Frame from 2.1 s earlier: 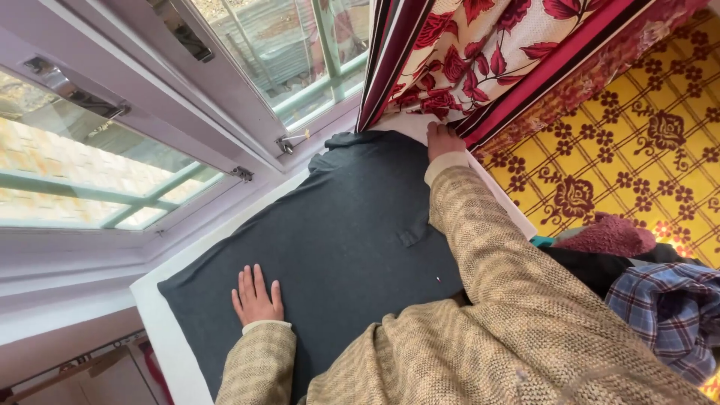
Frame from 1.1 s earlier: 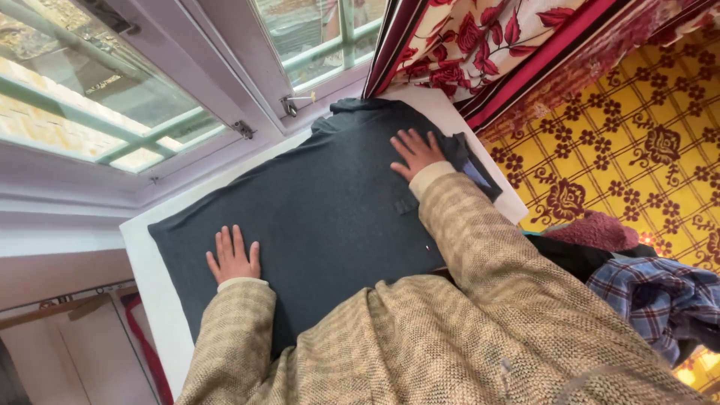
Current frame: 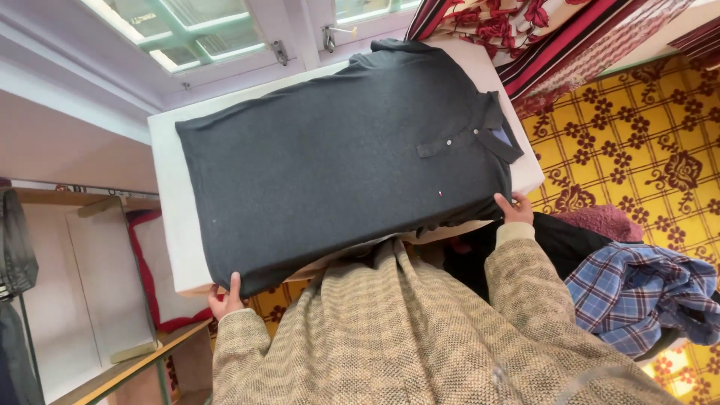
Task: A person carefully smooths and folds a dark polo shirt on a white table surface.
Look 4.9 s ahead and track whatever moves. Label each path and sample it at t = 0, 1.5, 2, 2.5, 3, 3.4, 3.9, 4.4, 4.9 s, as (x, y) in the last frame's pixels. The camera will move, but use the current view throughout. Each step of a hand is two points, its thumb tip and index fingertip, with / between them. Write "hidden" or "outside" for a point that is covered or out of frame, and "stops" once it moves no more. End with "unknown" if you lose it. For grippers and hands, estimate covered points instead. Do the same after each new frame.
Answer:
dark grey polo shirt: (343, 166) (375, 230) (369, 215) (362, 201) (329, 164) (329, 162) (330, 165) (335, 167) (341, 177)
left hand: (238, 275)/(217, 283) (24, 363)/(28, 359) unknown

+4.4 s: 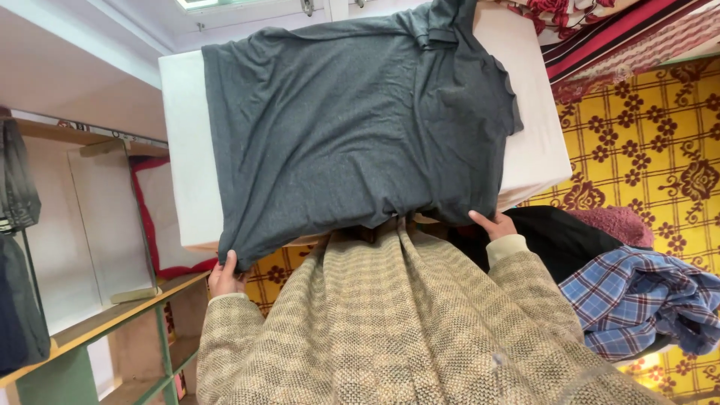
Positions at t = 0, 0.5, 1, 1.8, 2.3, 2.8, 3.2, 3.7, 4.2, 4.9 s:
dark grey polo shirt: (358, 129) (365, 142) (348, 60) (346, 76) (347, 109) (347, 107) (351, 100) (353, 59) (349, 68) (353, 63)
left hand: (233, 249)/(231, 250) (210, 259)/(205, 253) (26, 38)/(32, 36) (152, 156)/(152, 150) (192, 201)/(194, 196) (196, 202)/(197, 197) (181, 179)/(180, 177) (164, 88)/(157, 88) (210, 129)/(194, 124) (201, 123)/(190, 119)
right hand: (470, 212)/(477, 209) (543, 209)/(549, 193) outside (551, 74)/(565, 67) (491, 186)/(496, 184) (481, 194)/(486, 191) (527, 143)/(514, 146) (538, 0)/(525, 5) (493, 76)/(499, 70) (512, 55)/(515, 52)

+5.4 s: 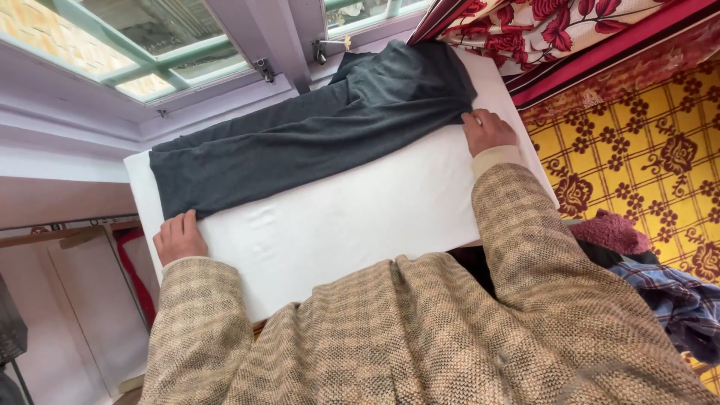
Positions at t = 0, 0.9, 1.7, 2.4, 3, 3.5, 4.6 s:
dark grey polo shirt: (313, 137) (304, 141) (314, 190) (308, 181) (303, 179) (306, 165) (311, 166)
left hand: (187, 229)/(192, 215) (49, 237)/(61, 241) (178, 307)/(183, 295) (183, 295)/(189, 293) (281, 231)/(268, 207) (207, 201)/(197, 208) (189, 256)/(162, 243)
right hand: (471, 128)/(465, 117) (558, 57)/(559, 64) (491, 203)/(498, 188) (485, 187)/(491, 177) (324, 210)/(313, 183) (319, 177)/(330, 173) (353, 220)/(343, 187)

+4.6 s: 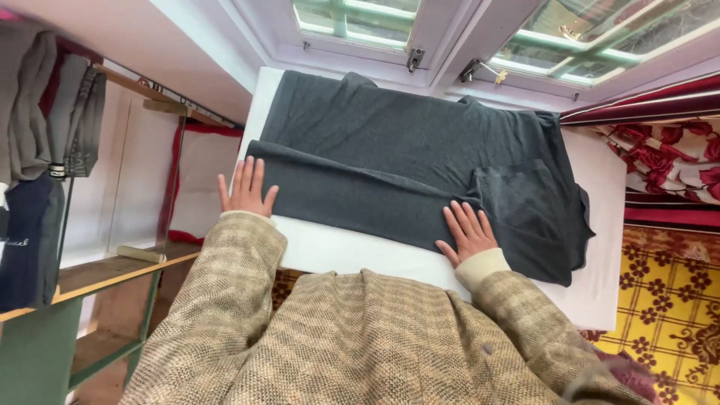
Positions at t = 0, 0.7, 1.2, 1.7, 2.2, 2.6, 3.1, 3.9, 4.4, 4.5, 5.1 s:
left hand: (276, 187)/(259, 163) (323, 183)/(315, 153) (360, 215)/(358, 181) (335, 212)/(329, 177) (344, 233)/(343, 196) (382, 260)/(396, 228) (368, 260)/(382, 228) (376, 261)/(391, 228) (396, 271)/(410, 236) (404, 275)/(418, 239) (336, 247)/(337, 210)
right hand: (434, 242)/(443, 208) (405, 229)/(407, 196) (441, 266)/(458, 232) (507, 271)/(533, 244) (500, 278)/(522, 250) (436, 275)/(442, 240) (459, 288)/(467, 251) (452, 281)/(461, 243) (423, 278)/(429, 237) (417, 278)/(421, 237) (470, 288)/(491, 256)

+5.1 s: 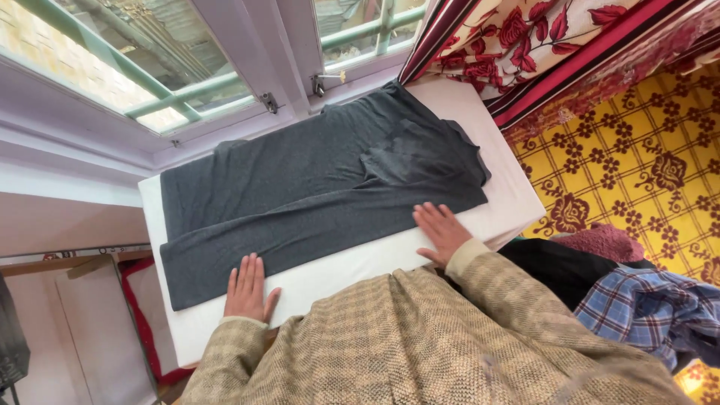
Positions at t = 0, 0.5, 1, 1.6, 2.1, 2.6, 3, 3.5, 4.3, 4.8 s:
left hand: (283, 292)/(264, 261) (274, 296)/(258, 267) (254, 276)/(241, 256) (336, 221)/(353, 223) (372, 211)/(360, 209) (370, 167)/(368, 170) (378, 151)/(376, 153) (374, 157)/(370, 146) (373, 164)/(373, 151) (385, 206)/(392, 204)
right hand: (413, 254)/(411, 217) (441, 242)/(439, 209) (428, 176)/(435, 148) (385, 182)/(379, 173) (417, 234)/(410, 217) (469, 166)/(469, 160) (475, 186)/(476, 174) (419, 149)/(432, 121) (425, 150)/(422, 144) (433, 203)/(430, 187)

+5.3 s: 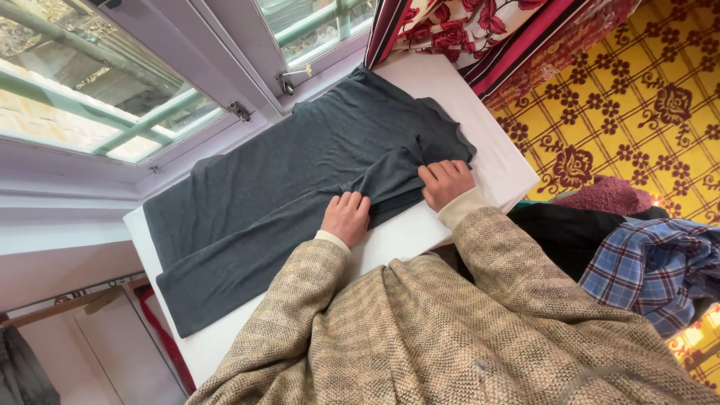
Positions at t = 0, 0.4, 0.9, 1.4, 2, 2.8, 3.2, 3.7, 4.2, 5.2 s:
left hand: (367, 211)/(364, 205) (377, 221)/(367, 213) (353, 188)/(344, 186) (378, 234)/(382, 210) (377, 228)/(374, 195) (344, 188)/(343, 182) (344, 192)/(347, 184) (346, 203)/(357, 200) (363, 233)/(361, 212) (192, 350)/(188, 312)
right hand: (427, 182)/(420, 172) (420, 189)/(425, 175) (414, 131)/(418, 126) (377, 199)/(372, 171) (372, 225)/(369, 184) (383, 187)/(387, 154) (401, 160)/(408, 132) (396, 172)/(398, 141) (402, 205)/(402, 167) (454, 186)/(424, 177)

